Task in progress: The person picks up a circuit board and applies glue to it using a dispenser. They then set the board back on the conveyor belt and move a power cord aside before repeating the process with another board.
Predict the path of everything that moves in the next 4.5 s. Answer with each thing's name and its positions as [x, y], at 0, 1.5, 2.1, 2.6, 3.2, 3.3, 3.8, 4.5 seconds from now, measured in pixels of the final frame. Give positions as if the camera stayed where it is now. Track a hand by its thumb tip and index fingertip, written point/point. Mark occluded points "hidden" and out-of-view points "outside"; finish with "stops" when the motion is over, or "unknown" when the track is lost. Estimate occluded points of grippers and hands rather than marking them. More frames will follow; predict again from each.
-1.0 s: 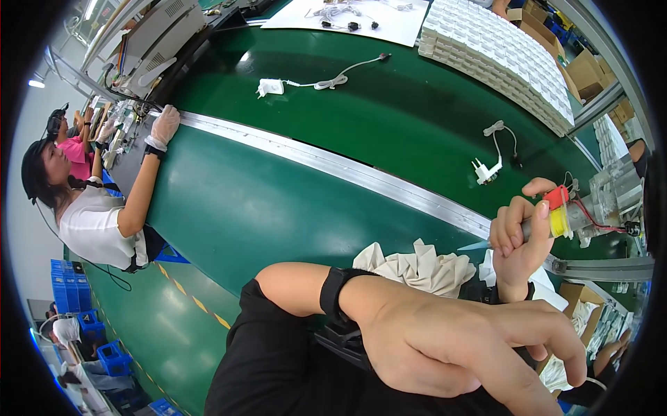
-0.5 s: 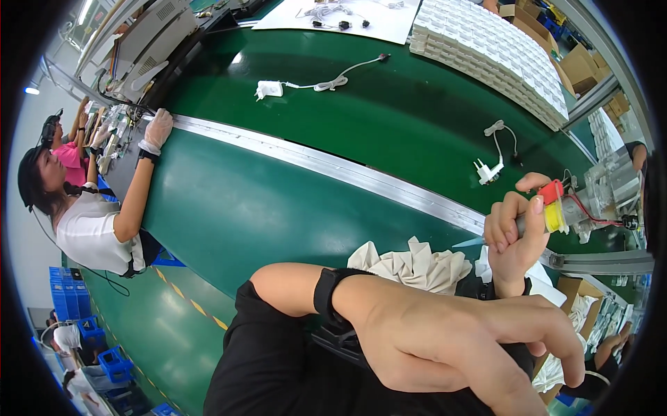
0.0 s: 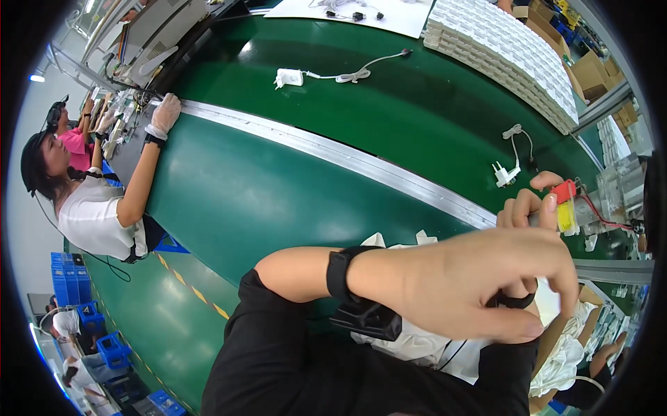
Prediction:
white power adapter with open circuit board and cord: [290, 77] [412, 104] [498, 206] [493, 196] [487, 194] [485, 190] [483, 190] [487, 195]
glue dispenser with red switch and blue nozzle: [569, 215] [594, 203] [585, 171] [574, 164] [573, 170] [569, 172] [566, 171] [558, 172]
left hand: [535, 317]/[558, 312] [410, 105]/[410, 102] [488, 217]/[498, 202] [485, 215]/[496, 197] [481, 208]/[490, 191] [480, 203]/[489, 186] [478, 200]/[488, 184] [478, 182]/[492, 188]
right hand: [556, 190]/[537, 180] [580, 180]/[567, 172] [571, 153]/[559, 153] [566, 147]/[549, 150] [569, 154]/[546, 148] [567, 155]/[543, 152] [562, 162]/[540, 163] [555, 167]/[534, 164]

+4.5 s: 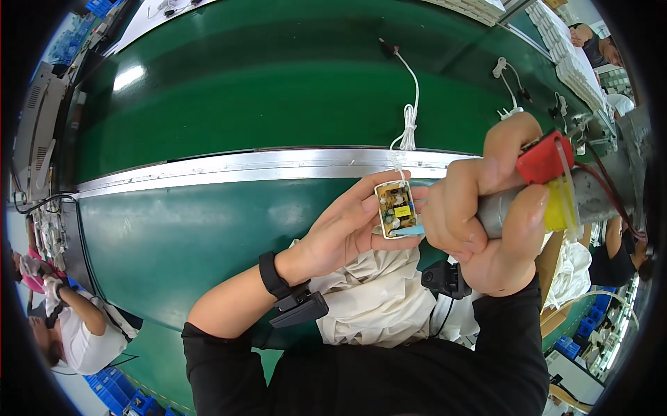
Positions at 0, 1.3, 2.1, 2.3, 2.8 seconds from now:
white power adapter with open circuit board and cord: [397, 209] [363, 132] stops
glue dispenser with red switch and blue nozzle: [559, 204] [633, 255] [600, 334] [586, 353] [560, 393]
left hand: [374, 193]/[409, 174] [271, 140]/[263, 109] [226, 180]/[234, 163] [226, 190]/[233, 172] [213, 296]/[198, 276]
right hand: [554, 205]/[482, 160] [641, 251]/[572, 179] [591, 317]/[529, 243] [582, 339]/[519, 267] [539, 370]/[480, 366]

